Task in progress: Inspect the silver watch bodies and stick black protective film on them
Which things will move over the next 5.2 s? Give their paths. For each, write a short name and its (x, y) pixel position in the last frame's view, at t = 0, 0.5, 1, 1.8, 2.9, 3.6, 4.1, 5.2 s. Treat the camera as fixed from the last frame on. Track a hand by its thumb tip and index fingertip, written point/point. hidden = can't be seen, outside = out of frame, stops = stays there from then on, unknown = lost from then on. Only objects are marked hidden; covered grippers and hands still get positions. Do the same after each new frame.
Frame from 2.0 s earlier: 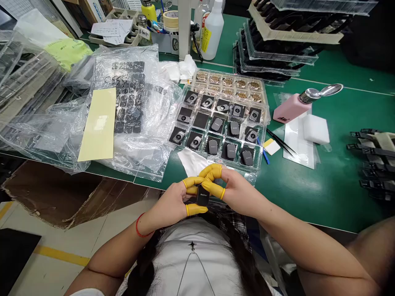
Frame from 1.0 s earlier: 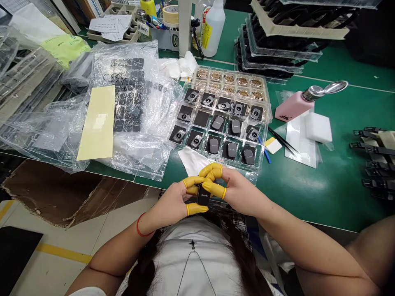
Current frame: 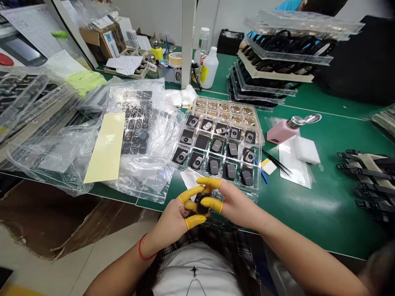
silver watch body with black face: (202, 202) (202, 169) (203, 143) stops
silver watch body with black face: (187, 137) (186, 134) (189, 179) (205, 223) (195, 217) (184, 201) (187, 197) (207, 220)
white wiping cloth: (190, 178) (190, 178) (190, 178) (190, 178) (187, 198) (201, 188) stops
clear sheet of black protective films: (240, 243) (240, 243) (240, 243) (240, 243) (240, 243) (240, 243) (213, 217) (218, 222)
left hand: (207, 218)/(204, 191) (189, 208)/(194, 196) (185, 200)/(185, 180) (215, 236)/(204, 194) (203, 226)/(201, 206) (193, 215)/(187, 189) (197, 207)/(191, 190) (215, 237)/(214, 204)
right hand: (202, 194)/(196, 180) (186, 138)/(189, 138) (190, 181)/(184, 180) (209, 221)/(202, 218) (194, 216)/(189, 219) (235, 211)/(226, 198) (247, 209)/(243, 213) (203, 205)/(208, 214)

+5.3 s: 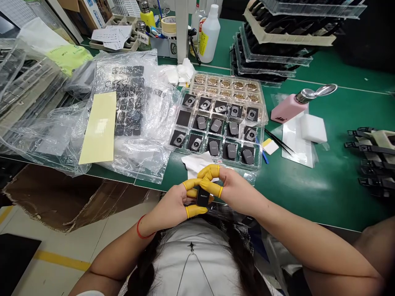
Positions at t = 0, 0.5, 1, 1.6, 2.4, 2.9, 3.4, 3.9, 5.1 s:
silver watch body with black face: (203, 197) (202, 192) (195, 139) (183, 119) stops
silver watch body with black face: (178, 139) (178, 139) (178, 139) (175, 139) (195, 195) (197, 210) (189, 195) (192, 188) (172, 172)
white wiping cloth: (194, 165) (194, 165) (194, 165) (194, 165) (194, 165) (201, 169) (186, 206) (198, 169) (192, 164)
clear sheet of black protective films: (230, 214) (230, 214) (230, 214) (230, 214) (230, 214) (230, 214) (230, 214) (230, 214) (202, 188)
left hand: (209, 212)/(210, 182) (208, 207)/(208, 182) (195, 188)/(189, 165) (183, 179)/(188, 171) (206, 210)/(210, 180) (204, 231)/(204, 196) (202, 204)/(200, 180) (198, 199)/(197, 175) (180, 179)/(177, 165)
right hand: (198, 182)/(202, 189) (195, 196)/(196, 175) (192, 132)/(190, 131) (178, 143)/(179, 138) (201, 202)/(200, 209) (216, 183)/(212, 175) (196, 197)/(191, 202) (203, 166)/(196, 161) (246, 183)/(245, 185)

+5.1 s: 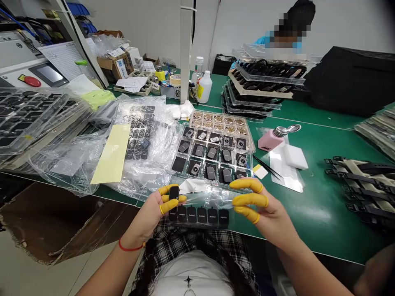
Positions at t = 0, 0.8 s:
silver watch body with black face: (174, 193) (199, 214)
clear sheet of black protective films: (200, 209) (216, 233)
left hand: (181, 199)/(178, 187) (204, 230)/(203, 201)
right hand: (237, 203)/(235, 204) (198, 202)/(203, 210)

